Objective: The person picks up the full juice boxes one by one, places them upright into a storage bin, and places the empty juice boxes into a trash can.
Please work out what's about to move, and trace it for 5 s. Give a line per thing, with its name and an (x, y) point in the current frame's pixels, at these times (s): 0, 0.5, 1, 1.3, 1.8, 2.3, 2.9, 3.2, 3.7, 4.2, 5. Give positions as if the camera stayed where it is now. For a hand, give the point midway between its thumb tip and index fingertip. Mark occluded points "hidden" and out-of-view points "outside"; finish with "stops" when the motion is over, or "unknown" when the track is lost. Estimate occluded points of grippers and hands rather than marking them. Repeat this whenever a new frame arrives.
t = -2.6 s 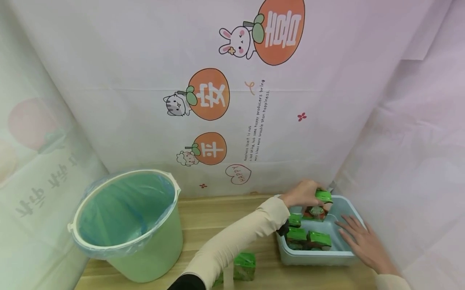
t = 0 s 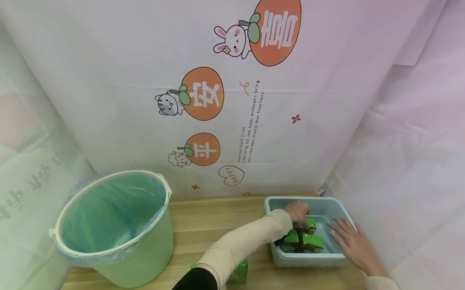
left hand: (314, 221) (305, 212) (290, 204) (277, 201) (250, 200) (222, 199) (189, 200) (180, 202) stops
right hand: (333, 229) (333, 229) (333, 229) (334, 229) (333, 229) (333, 228) (332, 228) (333, 228) (333, 228) (327, 226) (294, 232)

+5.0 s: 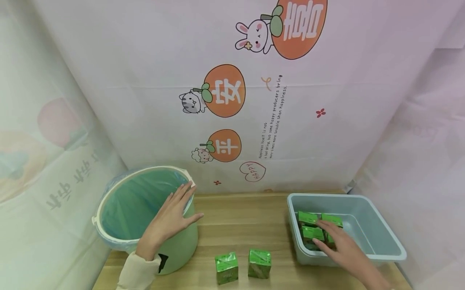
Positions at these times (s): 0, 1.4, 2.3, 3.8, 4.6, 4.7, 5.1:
green juice box: (259, 264) (259, 264) (261, 262) (256, 229) (244, 209) stops
right hand: (318, 231) (264, 262) (269, 256) (265, 223) (251, 202) stops

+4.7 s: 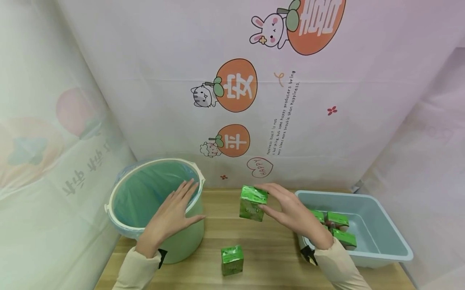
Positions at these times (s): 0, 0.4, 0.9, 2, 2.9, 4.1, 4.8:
green juice box: (254, 204) (254, 204) (244, 192) (197, 173) (182, 179) hidden hidden
left hand: (205, 200) (199, 202) (184, 211) (163, 214) (159, 211) stops
right hand: (261, 197) (261, 198) (252, 186) (205, 165) (188, 166) (228, 236) (233, 257)

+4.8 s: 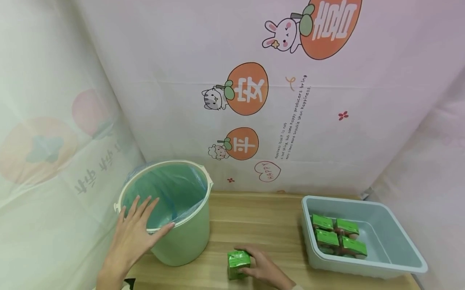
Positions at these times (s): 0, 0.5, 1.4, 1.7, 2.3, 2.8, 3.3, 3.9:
green juice box: (238, 264) (239, 261) (235, 212) (228, 200) (212, 184) (190, 172) hidden hidden
right hand: (239, 260) (241, 253) (238, 204) (231, 191) (212, 172) (194, 163) (196, 162) (203, 171)

